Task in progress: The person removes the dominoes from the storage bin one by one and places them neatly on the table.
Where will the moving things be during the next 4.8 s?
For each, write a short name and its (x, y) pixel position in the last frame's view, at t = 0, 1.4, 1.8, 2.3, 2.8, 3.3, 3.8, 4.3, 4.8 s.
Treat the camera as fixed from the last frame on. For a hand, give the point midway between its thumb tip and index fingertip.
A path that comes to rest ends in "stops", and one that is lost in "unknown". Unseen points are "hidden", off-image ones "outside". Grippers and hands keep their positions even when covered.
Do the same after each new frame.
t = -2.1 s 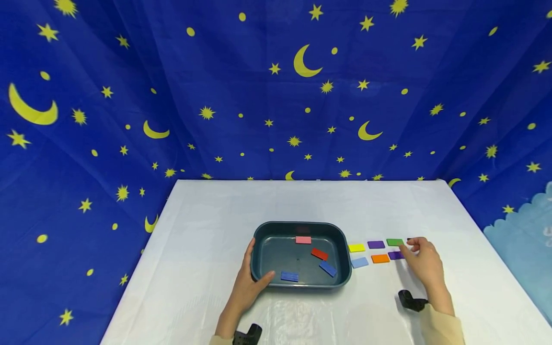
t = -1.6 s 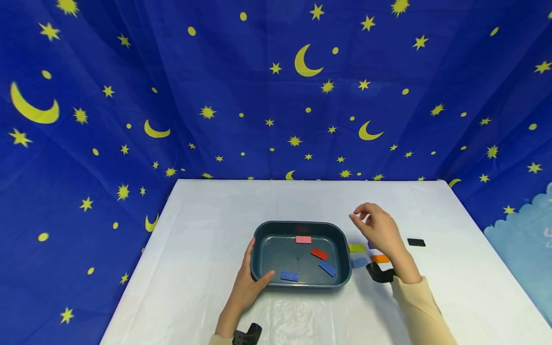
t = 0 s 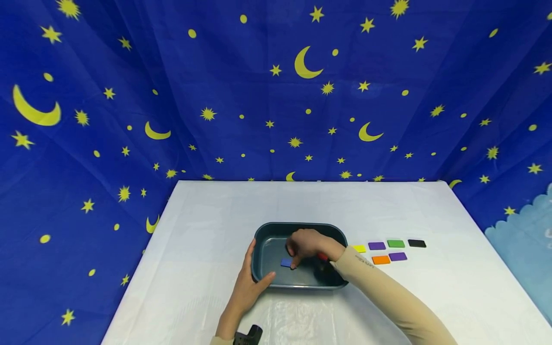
blue domino: (287, 264) (287, 259) (286, 260) (286, 257) (287, 251) (302, 238) (346, 220) (395, 226) (417, 246)
right hand: (291, 262) (291, 262) (289, 261) (289, 260) (289, 252) (303, 236) (346, 218) (398, 222) (420, 243)

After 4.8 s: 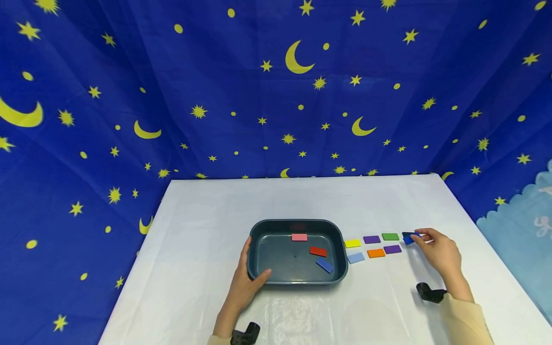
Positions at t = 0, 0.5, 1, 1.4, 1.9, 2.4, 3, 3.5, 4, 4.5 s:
right hand: (413, 235) (415, 241) (419, 244) (420, 246) (420, 244) (420, 244) (399, 234) (343, 208) (300, 227) (299, 238)

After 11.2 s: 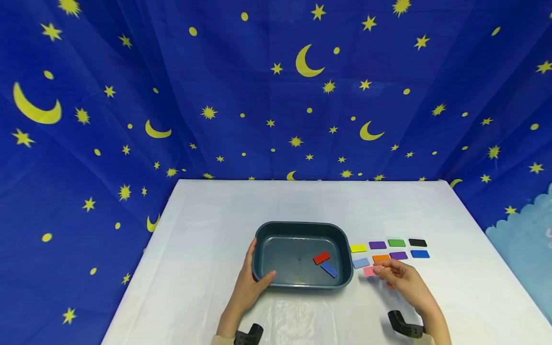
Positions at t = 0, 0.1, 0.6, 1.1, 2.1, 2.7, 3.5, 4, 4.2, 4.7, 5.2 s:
right hand: (374, 268) (372, 270) (368, 277) (369, 278) (371, 278) (371, 276) (371, 274) (373, 272) (376, 267) (350, 245) (320, 238)

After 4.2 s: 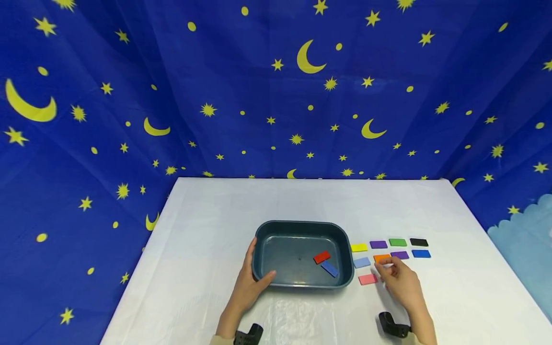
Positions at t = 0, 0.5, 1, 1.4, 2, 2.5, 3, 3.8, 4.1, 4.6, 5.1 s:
red domino: (322, 257) (322, 257) (322, 257) (322, 257) (317, 259) (301, 263) (300, 264) (298, 265) (298, 266) (298, 264) (299, 260)
right hand: (377, 266) (351, 245) (321, 238) (319, 247) (320, 255) (305, 260) stops

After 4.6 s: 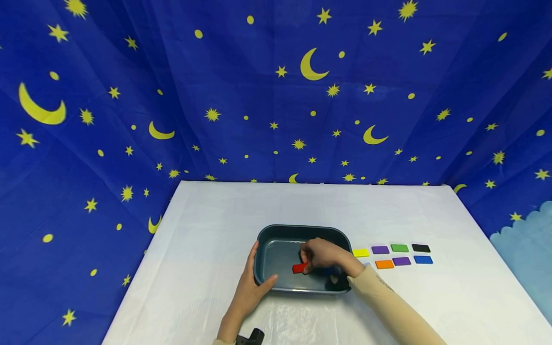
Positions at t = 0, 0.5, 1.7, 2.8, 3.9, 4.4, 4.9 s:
red domino: (299, 268) (300, 265) (333, 243) (393, 262) (389, 282) stops
right hand: (303, 268) (303, 265) (336, 247) (396, 261) (394, 282) stops

